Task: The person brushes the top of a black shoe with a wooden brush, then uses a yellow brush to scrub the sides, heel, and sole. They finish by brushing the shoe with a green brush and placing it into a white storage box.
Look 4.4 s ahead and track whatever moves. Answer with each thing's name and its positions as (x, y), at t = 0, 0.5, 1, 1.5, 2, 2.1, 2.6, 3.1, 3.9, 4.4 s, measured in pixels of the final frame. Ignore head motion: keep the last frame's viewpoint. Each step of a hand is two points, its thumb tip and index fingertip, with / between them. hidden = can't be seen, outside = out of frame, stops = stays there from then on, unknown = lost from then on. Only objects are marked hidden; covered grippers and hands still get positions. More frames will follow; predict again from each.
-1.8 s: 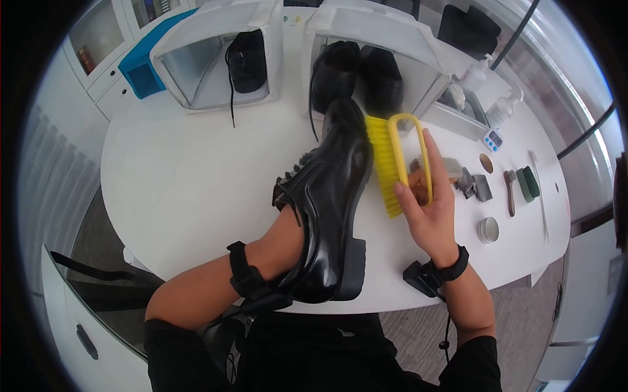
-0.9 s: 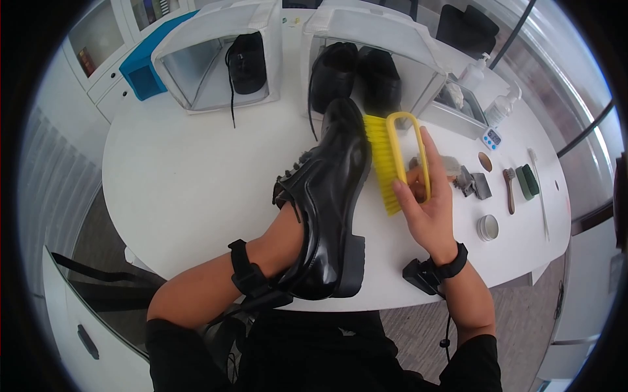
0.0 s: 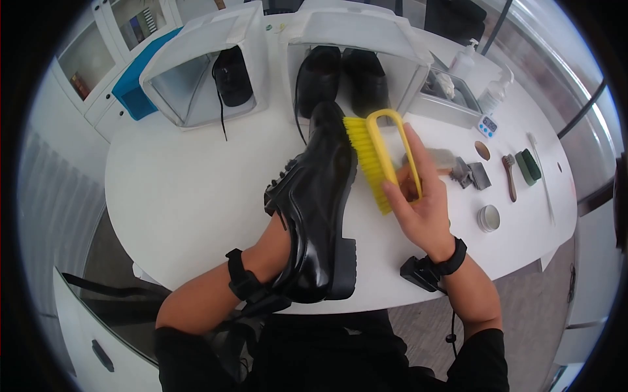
black leather lace-up shoe: (318, 202) (311, 172) (321, 214) (328, 209) stops
yellow scrub brush with loop handle: (381, 158) (339, 200) (378, 160) (400, 148) (401, 146) (391, 148) (391, 151) stops
left hand: (325, 215)/(330, 189) (296, 196)/(319, 193) (328, 217)/(335, 190) (325, 214)/(336, 201) (327, 216)/(336, 200) (329, 217)/(336, 198) (326, 221)/(335, 198) (330, 220)/(337, 199) (332, 228)/(339, 200) (333, 226)/(339, 199)
right hand: (387, 188)/(405, 129) (364, 234)/(352, 177) (392, 191)/(412, 125) (403, 168)/(420, 113) (403, 169)/(425, 113) (397, 177)/(421, 117) stops

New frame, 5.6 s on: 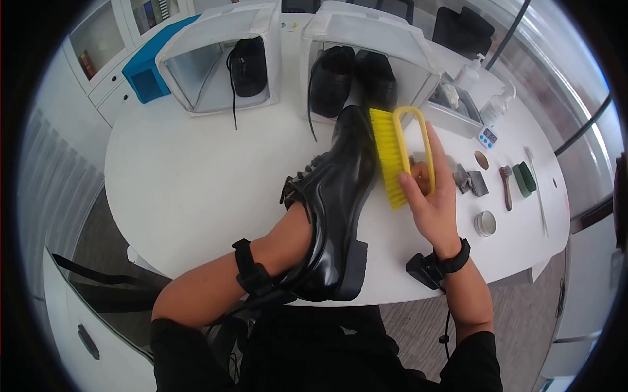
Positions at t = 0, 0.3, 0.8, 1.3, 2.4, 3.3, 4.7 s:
yellow scrub brush with loop handle: (401, 155) (401, 155) (400, 155) (401, 155) (401, 155) (401, 156) (375, 179)
right hand: (401, 176)/(429, 125) (401, 177)/(429, 125) (401, 177)/(428, 125) (401, 177)/(429, 125) (401, 177)/(428, 125) (402, 176)/(429, 125) (394, 212)/(399, 145)

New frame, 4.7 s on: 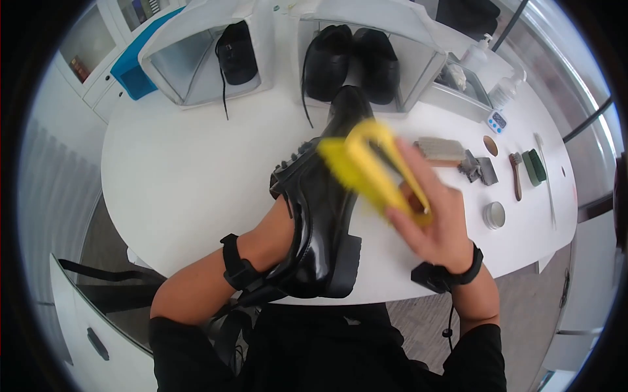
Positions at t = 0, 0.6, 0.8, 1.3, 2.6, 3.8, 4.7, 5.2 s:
black leather lace-up shoe: (320, 194) (322, 192) (326, 193) (330, 199) (332, 202) (329, 197) stops
yellow scrub brush with loop handle: (373, 171) (384, 163) (409, 145) (406, 148) (421, 142) (409, 150) stops
left hand: (331, 203)/(341, 182) (332, 211)/(341, 177) (331, 212)/(339, 182) (333, 218)/(344, 192) (332, 228)/(343, 199) (339, 220)/(349, 193) (331, 214)/(342, 188) (333, 214)/(344, 188)
right hand: (396, 208)/(400, 134) (405, 194)/(418, 126) (415, 179)/(429, 116) (413, 186)/(430, 119) (422, 177)/(441, 114) (414, 195)/(430, 127) (415, 189)/(442, 119) (415, 190)/(441, 119)

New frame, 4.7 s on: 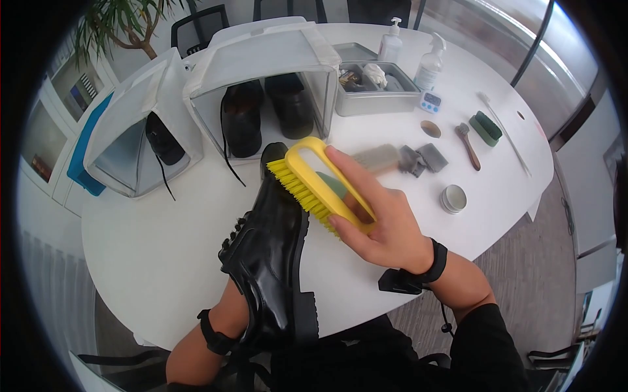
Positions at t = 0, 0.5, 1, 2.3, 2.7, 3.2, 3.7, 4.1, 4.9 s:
yellow scrub brush with loop handle: (319, 184) (318, 185) (319, 188) (332, 166) (319, 177) (336, 169) (325, 176) (321, 182) (310, 198)
right hand: (339, 221)/(335, 146) (339, 222)/(334, 147) (339, 220)/(334, 146) (345, 207)/(337, 140) (339, 205)/(330, 138) (347, 192)/(343, 128) (345, 205)/(340, 139) (342, 213)/(335, 145) (335, 228)/(322, 160)

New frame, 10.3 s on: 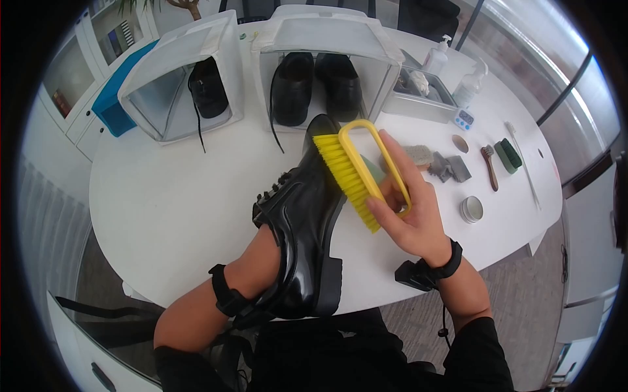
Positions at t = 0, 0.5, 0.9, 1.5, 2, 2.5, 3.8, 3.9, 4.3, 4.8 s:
yellow scrub brush with loop handle: (361, 172) (361, 172) (360, 172) (360, 173) (361, 173) (361, 174) (364, 133) (365, 131) (365, 130) (329, 201)
left hand: (316, 232)/(316, 196) (315, 233)/(317, 198) (315, 232)/(318, 197) (315, 232)/(319, 196) (314, 231)/(318, 195) (317, 231)/(320, 194) (305, 226)/(309, 197) (304, 229)/(309, 199) (303, 229)/(308, 201) (309, 237)/(315, 219)

